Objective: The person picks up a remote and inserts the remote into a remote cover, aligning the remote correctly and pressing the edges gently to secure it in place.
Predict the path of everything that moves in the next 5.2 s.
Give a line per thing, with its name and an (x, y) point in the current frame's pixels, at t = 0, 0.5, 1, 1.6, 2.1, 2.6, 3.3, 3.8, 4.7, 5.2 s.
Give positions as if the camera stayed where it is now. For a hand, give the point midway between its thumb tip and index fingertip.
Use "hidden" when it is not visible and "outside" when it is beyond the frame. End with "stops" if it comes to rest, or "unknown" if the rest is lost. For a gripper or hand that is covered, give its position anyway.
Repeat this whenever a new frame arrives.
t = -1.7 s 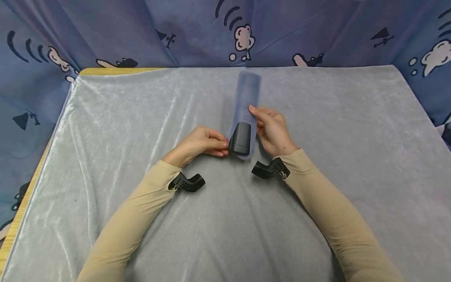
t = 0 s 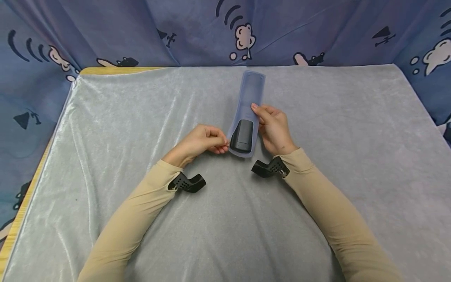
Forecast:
black remote in translucent blue cover: (248, 114) (248, 115) (246, 115) (250, 109) (252, 107) (252, 107) (241, 115) (236, 115) (231, 117) (229, 119)
left hand: (235, 143) (234, 146) (234, 145) (243, 158) (242, 151) (243, 152) (238, 126) (236, 125) (242, 130) (242, 134)
right hand: (260, 108) (259, 107) (257, 108) (263, 104) (265, 102) (263, 102) (252, 108) (253, 108) (244, 114) (242, 117)

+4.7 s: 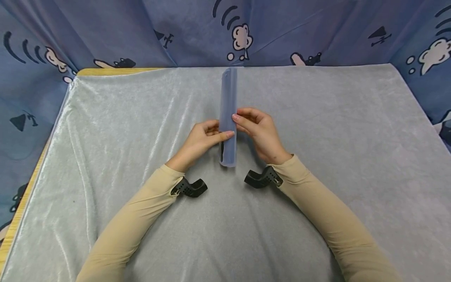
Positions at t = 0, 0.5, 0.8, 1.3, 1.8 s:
left hand: (239, 130) (239, 134) (235, 124) (231, 123) unknown

